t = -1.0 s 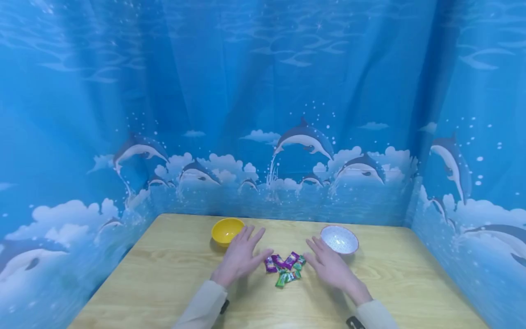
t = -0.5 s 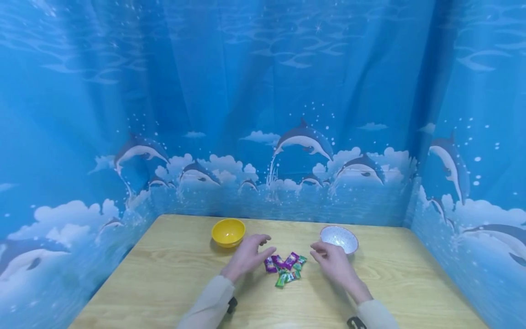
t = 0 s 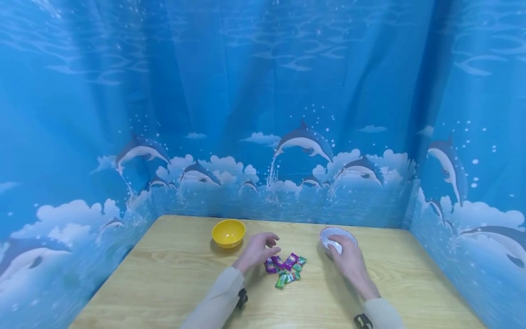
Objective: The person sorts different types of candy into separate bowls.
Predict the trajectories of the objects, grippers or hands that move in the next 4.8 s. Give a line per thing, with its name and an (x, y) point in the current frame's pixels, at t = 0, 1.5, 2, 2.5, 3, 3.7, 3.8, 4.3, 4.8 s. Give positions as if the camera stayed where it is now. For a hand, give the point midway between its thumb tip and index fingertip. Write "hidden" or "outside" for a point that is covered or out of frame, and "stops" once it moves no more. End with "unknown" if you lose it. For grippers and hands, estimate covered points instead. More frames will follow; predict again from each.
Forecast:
purple wrapped candy: (291, 261) (291, 261) (293, 260) (292, 260) (290, 259) (291, 253) (292, 252) (298, 248) (309, 243)
left hand: (279, 245) (292, 259) (293, 260) (292, 261) (290, 262) (292, 256) (293, 255) (298, 249) (309, 245)
right hand: (329, 241) (352, 245) unknown

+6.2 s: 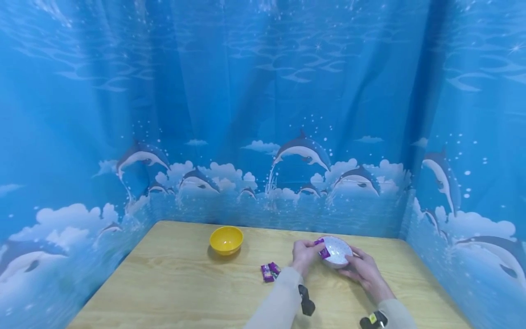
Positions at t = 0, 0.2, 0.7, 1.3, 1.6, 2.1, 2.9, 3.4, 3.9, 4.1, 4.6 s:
purple wrapped candy: (322, 249) (323, 252) (331, 256) stops
left hand: (321, 246) (320, 248) (320, 247) (296, 248) (285, 246) (273, 251) (265, 267) (265, 271) (266, 271) (265, 270) (267, 267)

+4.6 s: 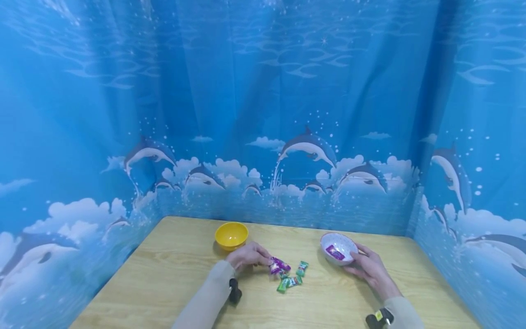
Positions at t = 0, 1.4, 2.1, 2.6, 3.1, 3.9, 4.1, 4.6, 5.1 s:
purple wrapped candy: (274, 267) (302, 249) (312, 248) (317, 247) (326, 248) (337, 250) stops
left hand: (272, 263) (297, 247) (309, 246) (313, 244) (319, 244) (318, 244) (315, 245) (302, 245) (287, 248)

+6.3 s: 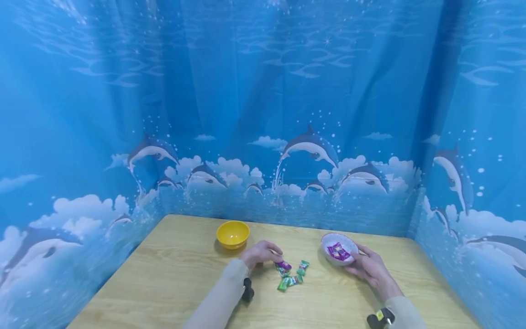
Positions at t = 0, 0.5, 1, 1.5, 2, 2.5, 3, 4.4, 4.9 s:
purple wrapped candy: (284, 266) (285, 265) (283, 263) (281, 259) (294, 250) (310, 248) (322, 247) (335, 252) (335, 252)
left hand: (281, 258) (283, 263) (280, 263) (278, 262) (292, 254) (308, 252) (322, 250) (306, 242) (271, 233)

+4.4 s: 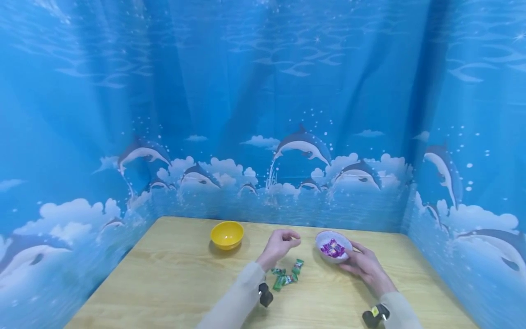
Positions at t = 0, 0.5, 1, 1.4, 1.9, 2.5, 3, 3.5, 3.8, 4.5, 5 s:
green wrapped candy: (298, 267) (298, 267) (298, 267) (298, 267) (298, 267) (298, 267) (298, 272) (298, 272) (296, 269) (280, 253) (261, 246)
left hand: (300, 241) (266, 233) (227, 228) (212, 229) (211, 233) stops
right hand: (347, 248) (348, 248) (350, 248) (349, 244) (320, 249) (301, 264) (296, 269) (297, 267) (295, 262) (280, 249) (262, 242)

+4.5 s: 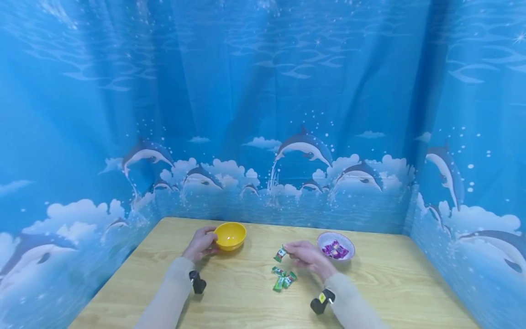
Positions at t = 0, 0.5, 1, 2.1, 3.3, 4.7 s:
green wrapped candy: (281, 254) (262, 246) (245, 239) (231, 241) stops
right hand: (281, 250) (264, 243) (248, 233) (245, 235) (276, 269) (276, 269)

